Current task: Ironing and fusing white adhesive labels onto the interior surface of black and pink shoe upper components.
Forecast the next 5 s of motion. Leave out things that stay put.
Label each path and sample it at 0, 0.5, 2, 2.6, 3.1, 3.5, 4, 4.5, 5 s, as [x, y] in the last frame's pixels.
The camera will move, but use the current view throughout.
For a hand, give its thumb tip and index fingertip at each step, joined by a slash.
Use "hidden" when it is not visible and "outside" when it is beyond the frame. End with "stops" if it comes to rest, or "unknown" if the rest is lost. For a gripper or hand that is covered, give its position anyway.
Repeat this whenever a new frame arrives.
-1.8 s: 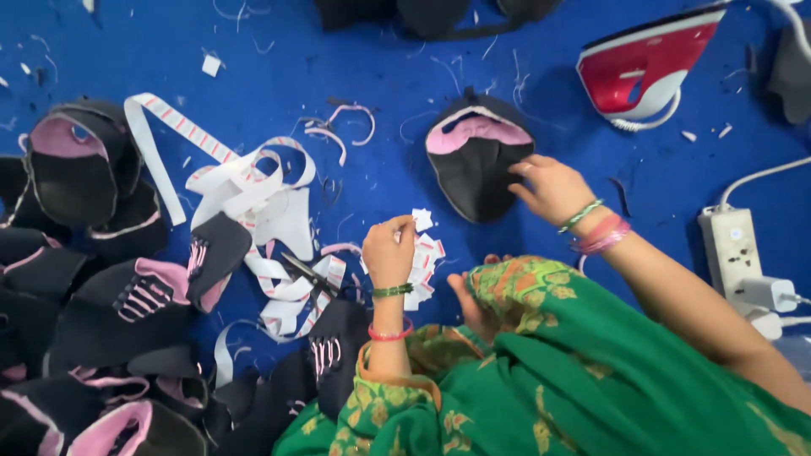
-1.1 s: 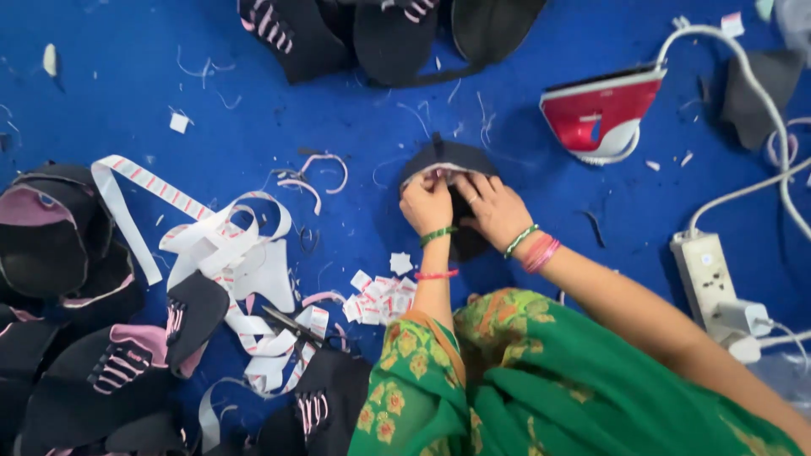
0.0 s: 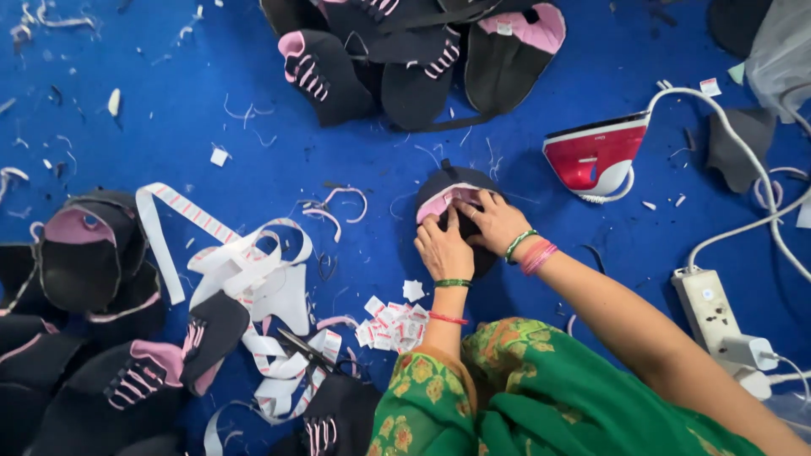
red and white electric iron: [594, 157] [594, 157] [507, 237] [494, 235] [485, 234] [502, 240] [487, 239] [512, 250] [501, 249]
left hand: [460, 231]/[450, 203] [461, 233]/[451, 202] [434, 241]/[430, 228] [450, 240]/[428, 205] [456, 247]/[429, 210] stops
right hand: [470, 241]/[454, 200] [561, 226]/[585, 213] [477, 220]/[485, 194] [471, 218]/[480, 196] [466, 226]/[475, 209] [478, 224]/[487, 202] [466, 227]/[476, 203] [482, 230]/[500, 210] [479, 234]/[492, 216]

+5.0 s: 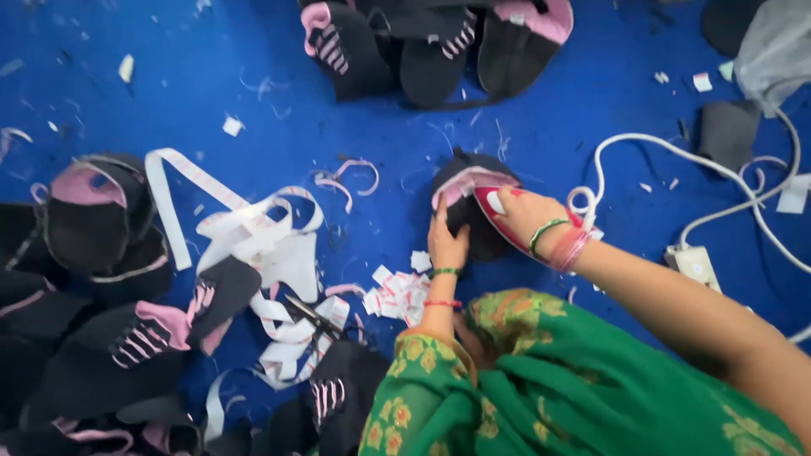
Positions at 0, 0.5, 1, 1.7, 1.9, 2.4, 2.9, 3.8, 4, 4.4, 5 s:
red and white electric iron: [522, 224] [502, 204] [602, 250] [591, 142] [579, 151] [584, 135] stops
black and pink shoe upper: [473, 205] [472, 201] [407, 99] hidden hidden hidden hidden hidden hidden hidden hidden
black and pink shoe upper: [223, 300] [223, 300] [223, 300] [165, 294] [218, 222] [475, 207] [469, 209] [473, 213] [476, 211] [481, 211] [473, 214]
small white adhesive label: hidden hidden hidden hidden hidden hidden hidden [443, 225] [445, 225] [473, 200] hidden
left hand: [468, 224]/[442, 188] [468, 222]/[443, 186] [382, 112]/[371, 92] [184, 282]/[164, 272] [204, 248]/[169, 230] [458, 242]/[437, 222] [398, 256]/[396, 242] [442, 230]/[442, 218] [444, 231]/[439, 217] [468, 203]/[475, 189] [467, 191]/[472, 186]
right hand: [495, 211]/[508, 194] [474, 191]/[487, 169] [574, 214]/[593, 201] [586, 157]/[598, 147] [584, 181]/[610, 158] [550, 235]/[545, 233] [482, 242]/[479, 192] [469, 239]/[464, 198] [476, 243]/[469, 203] [477, 239]/[475, 207] [475, 242]/[476, 197]

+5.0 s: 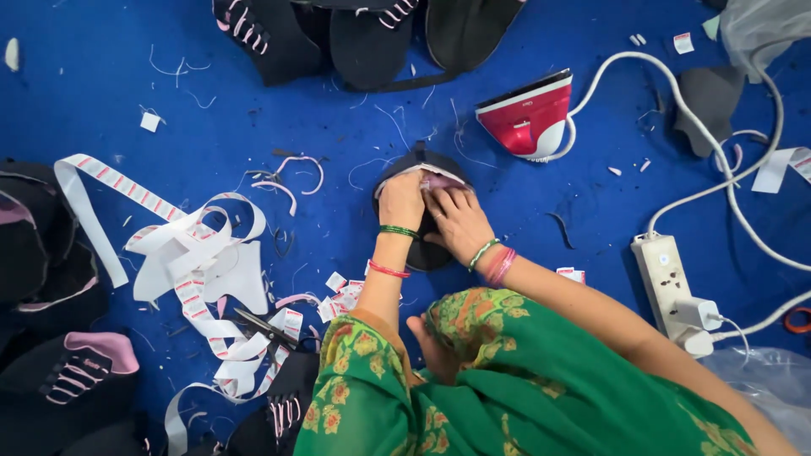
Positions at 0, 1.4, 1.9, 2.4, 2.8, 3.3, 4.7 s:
red and white electric iron: [527, 119] [527, 119] [527, 119] [527, 119] [529, 165] [469, 196] [458, 210]
black and pink shoe upper: [426, 206] [431, 197] stops
left hand: [418, 183]/[423, 177] [425, 216]/[419, 181] [427, 220]/[417, 179] [424, 221]/[416, 175] [423, 220]/[415, 176] [424, 219]/[419, 179] [425, 219]/[394, 180]
right hand: [429, 238]/[425, 191] [436, 222]/[426, 172] [434, 221]/[421, 173] [534, 173]/[566, 156] [525, 158]/[553, 136] [435, 194]/[439, 169] [434, 202]/[440, 171]

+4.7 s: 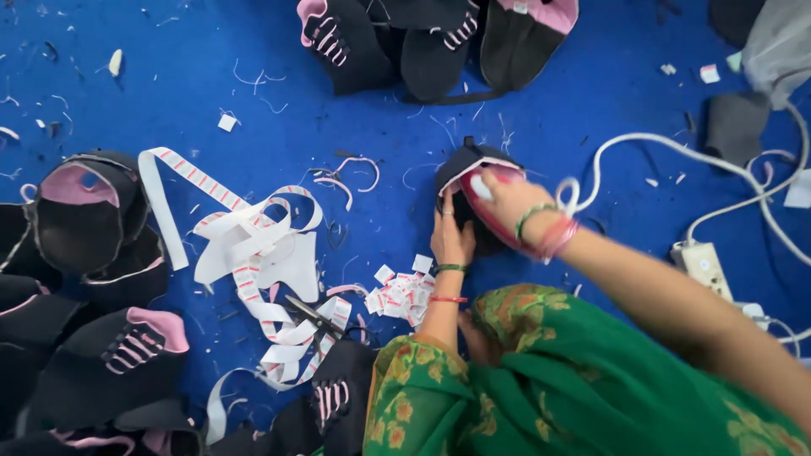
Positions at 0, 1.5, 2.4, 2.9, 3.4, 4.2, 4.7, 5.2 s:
red and white electric iron: [504, 210] [510, 218] [546, 248] [571, 205] [589, 172] [603, 170] stops
black and pink shoe upper: [478, 200] [472, 205] [469, 227] hidden hidden hidden hidden hidden
black and pink shoe upper: [112, 362] [112, 362] [112, 362] [112, 362] [139, 350] [466, 221] stops
left hand: [468, 223]/[442, 185] [464, 227]/[437, 187] [448, 235]/[435, 198] [302, 149]/[266, 110] [91, 381]/[63, 391] [492, 291]/[491, 267] [381, 263]/[381, 256] [414, 278]/[410, 272]
right hand: [482, 201]/[487, 175] [486, 205]/[491, 187] [509, 227]/[518, 199] unknown

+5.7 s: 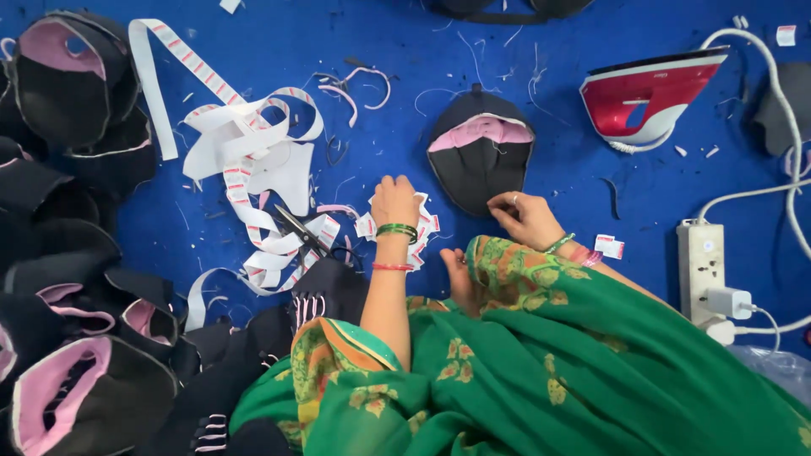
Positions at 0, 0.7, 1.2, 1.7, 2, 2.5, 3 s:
black and pink shoe upper: [480, 152] [480, 152] [478, 162] [478, 163] [478, 159] [482, 140] [486, 135]
small white adhesive label: hidden [482, 192] [474, 170] [484, 148] [483, 141] [484, 120] [485, 116]
left hand: [421, 199]/[405, 190] [458, 203]/[470, 198] [466, 162]/[471, 157] [479, 136]/[478, 134] [479, 137]/[479, 133] [477, 159]/[480, 127] [480, 158]/[483, 124]
right hand: [495, 215]/[492, 207] [491, 193]/[486, 187] [485, 196]/[490, 161] [488, 197]/[497, 155] [485, 195]/[487, 142] [488, 173]/[490, 123] [488, 170]/[490, 117]

